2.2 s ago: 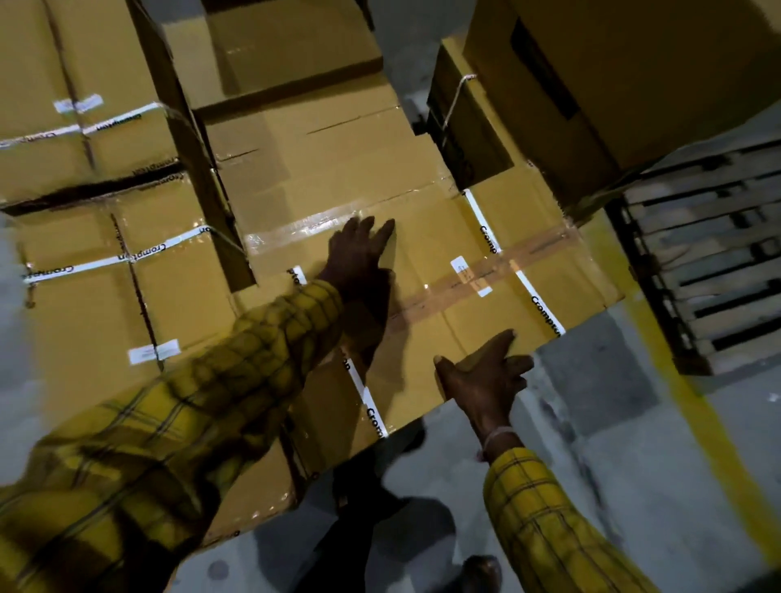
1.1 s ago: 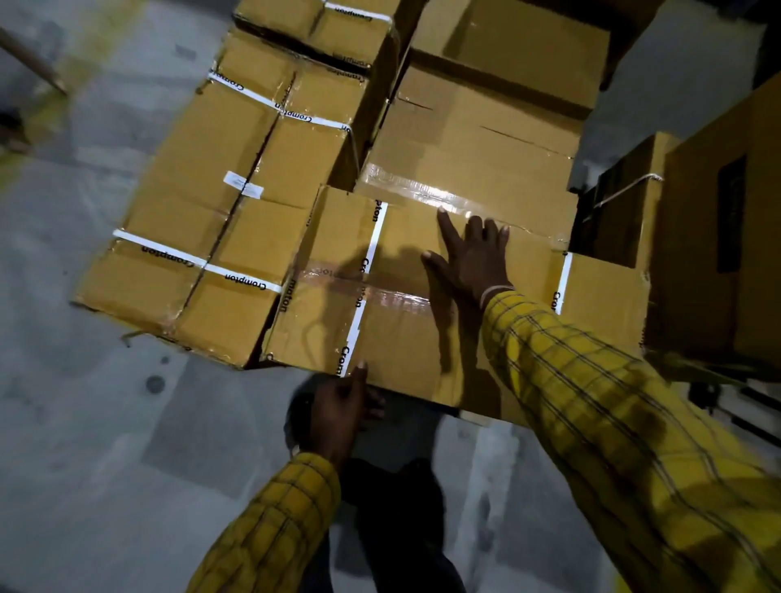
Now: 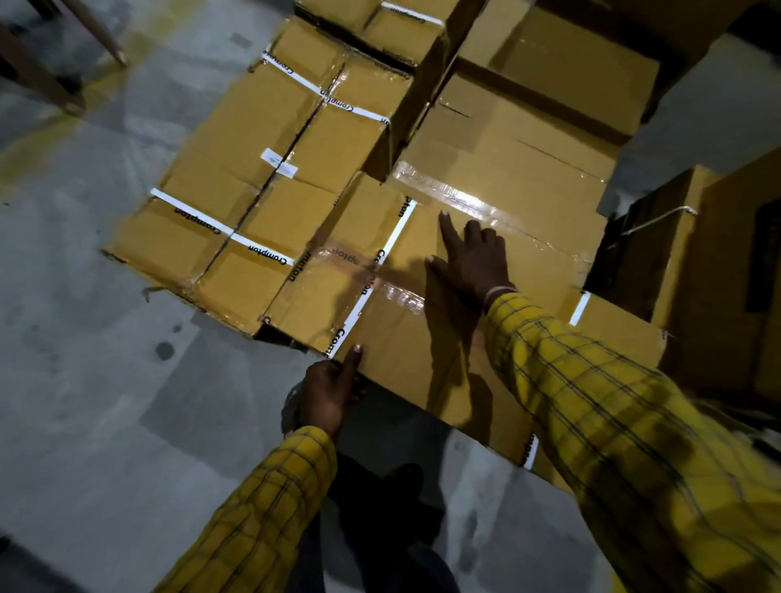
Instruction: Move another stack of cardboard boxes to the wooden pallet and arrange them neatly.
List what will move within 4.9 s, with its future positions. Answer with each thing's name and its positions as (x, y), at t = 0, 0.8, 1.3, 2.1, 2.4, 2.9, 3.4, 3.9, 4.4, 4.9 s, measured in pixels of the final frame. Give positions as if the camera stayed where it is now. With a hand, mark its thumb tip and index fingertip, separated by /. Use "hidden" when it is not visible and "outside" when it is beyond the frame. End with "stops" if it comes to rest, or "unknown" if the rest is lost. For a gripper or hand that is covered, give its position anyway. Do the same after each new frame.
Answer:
large plain cardboard box: (738, 281) (738, 281) (738, 281) (738, 281) (738, 281) (738, 281) (738, 281) outside outside (688, 68)
left hand: (359, 343)/(364, 382) (455, 369)/(439, 345) (468, 351)/(470, 294) (483, 323)/(499, 256) (497, 317)/(510, 255) (748, 321)/(714, 245) outside outside outside outside/(627, 130)
right hand: (431, 257)/(449, 213) (518, 331)/(553, 299) (536, 348)/(575, 317) (574, 373)/(625, 352) (575, 377)/(626, 349) outside outside outside outside outside

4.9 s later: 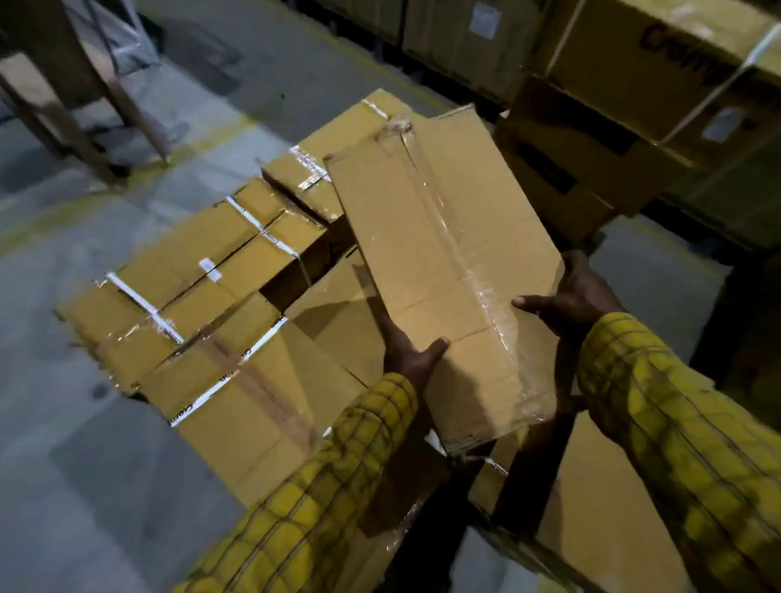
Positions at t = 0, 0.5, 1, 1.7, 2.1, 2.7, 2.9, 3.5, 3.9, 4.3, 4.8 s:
large plain cardboard box: (451, 275) (402, 312) (380, 317) (384, 323) (384, 322) (381, 318) (383, 317) (383, 317) (384, 314) (391, 319) (391, 319)
left hand: (453, 337)/(384, 309) (427, 359)/(370, 369) (408, 369)/(359, 374) (405, 361)/(370, 333) (404, 362)/(375, 328) (405, 360)/(382, 321) (406, 359)/(384, 320) (408, 348)/(399, 310) (404, 348)/(397, 312) (353, 430)/(361, 376) (349, 444)/(357, 389)
right hand: (517, 303)/(558, 262) (448, 309)/(472, 280) (432, 313)/(448, 289) (423, 313)/(446, 287) (421, 315)/(453, 284) (419, 316)/(450, 285) (420, 315)/(451, 285) (417, 320)/(441, 291) (416, 324)/(439, 297) (354, 447)/(390, 399) (346, 474)/(390, 426)

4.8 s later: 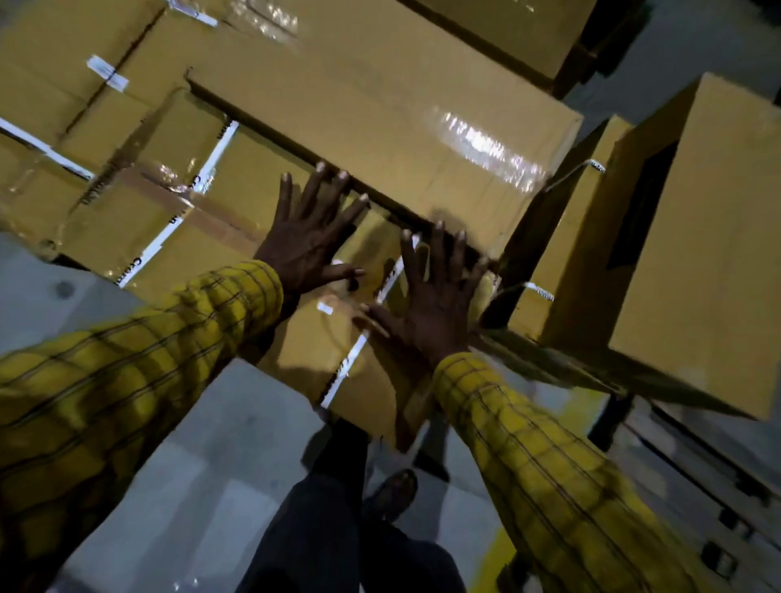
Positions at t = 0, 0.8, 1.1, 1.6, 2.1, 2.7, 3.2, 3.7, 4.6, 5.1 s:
narrow plain cardboard box: (702, 245) (702, 245) (702, 245) (702, 245) (698, 253) (751, 58) outside outside (464, 1) outside
left hand: (363, 267)/(361, 195) (375, 302)/(371, 248) (440, 200)/(437, 155) (684, 188)/(663, 150) (728, 177)/(668, 157) outside outside outside outside outside
right hand: (367, 302)/(414, 236) (352, 392)/(396, 333) (440, 245)/(474, 200) (689, 213)/(727, 183) (752, 217)/outside outside outside outside (545, 21)/outside (554, 26)/outside

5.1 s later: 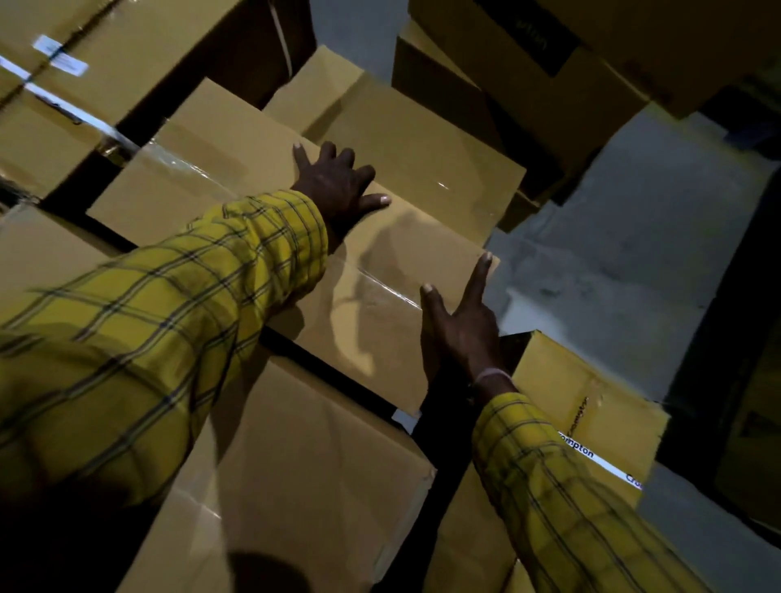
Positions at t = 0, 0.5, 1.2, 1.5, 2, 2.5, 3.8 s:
narrow plain cardboard box: (299, 238) (301, 238) (321, 253) stops
strapped Crompton box with clear printed tape: (555, 483) (555, 483) (555, 483) (555, 483) (599, 586) outside outside
left hand: (388, 201)/(362, 181) (393, 275)/(378, 204) (559, 462)/(556, 398) (517, 485)/(499, 420) (535, 488)/(483, 444) (623, 504)/(550, 457) outside
right hand: (430, 286)/(495, 255) (408, 307)/(477, 273) (553, 466)/(585, 429) (571, 531)/(606, 494) (590, 535)/(645, 501) (714, 526)/(774, 471) outside

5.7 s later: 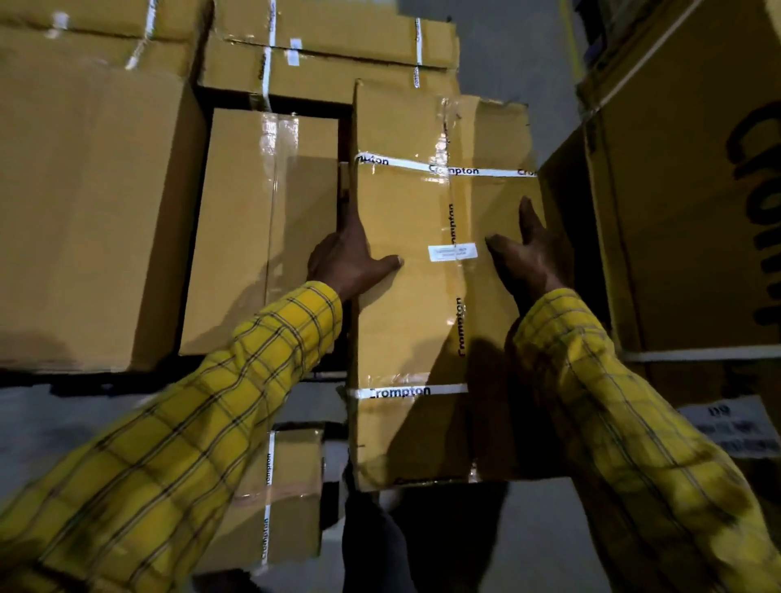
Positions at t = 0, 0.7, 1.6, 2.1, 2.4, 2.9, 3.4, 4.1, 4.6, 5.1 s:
strapped Crompton box with clear printed tape: (454, 281) (422, 249) (413, 251) (412, 242) stops
left hand: (401, 255)/(357, 200) (383, 233)/(347, 192) (384, 276)/(379, 239) (374, 358)/(371, 298) (342, 384)/(348, 313) (341, 387)/(345, 326) (341, 385)/(341, 325) (355, 344)/(353, 303) (357, 327)/(355, 289) (347, 336)/(347, 297)
right hand: (486, 233)/(527, 195) (456, 224)/(481, 194) (430, 260)/(456, 232) (379, 364)/(400, 304) (368, 398)/(387, 319) (412, 359)/(385, 317) (402, 340)/(382, 308) (358, 358)/(375, 304) (358, 341)/(375, 302) (352, 339)/(366, 302)

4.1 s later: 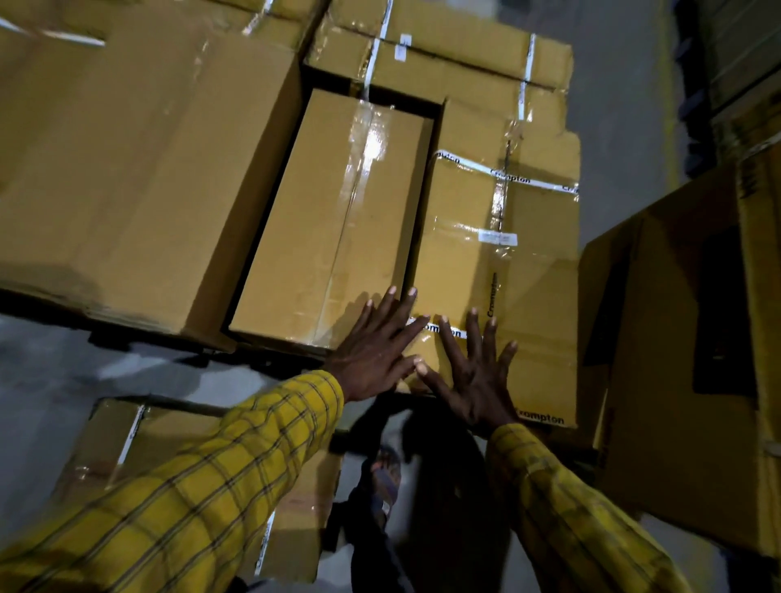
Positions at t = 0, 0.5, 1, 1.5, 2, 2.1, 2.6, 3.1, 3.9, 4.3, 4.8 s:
strapped Crompton box with brown tape: (201, 489) (201, 489) (201, 489) (201, 489) (201, 489) (201, 489) (201, 489) (201, 489) (201, 489) (195, 495) (78, 519)
left hand: (420, 359)/(425, 312) (423, 340)/(428, 298) (410, 347)/(418, 305) (217, 277)/(207, 230) (212, 286)/(214, 234) (211, 286)/(215, 234) (255, 302)/(268, 256) (349, 339)/(353, 299) (135, 518)/(98, 519) (148, 528)/(99, 563) (7, 556)/outside
right hand: (419, 374)/(448, 319) (422, 355)/(445, 317) (415, 352)/(436, 314) (364, 345)/(400, 293) (286, 346)/(297, 299) (278, 345)/(288, 298) (276, 341)/(299, 287) (371, 352)/(393, 310) (193, 485)/(193, 446) (185, 465)/(167, 429) (51, 477)/(30, 424)

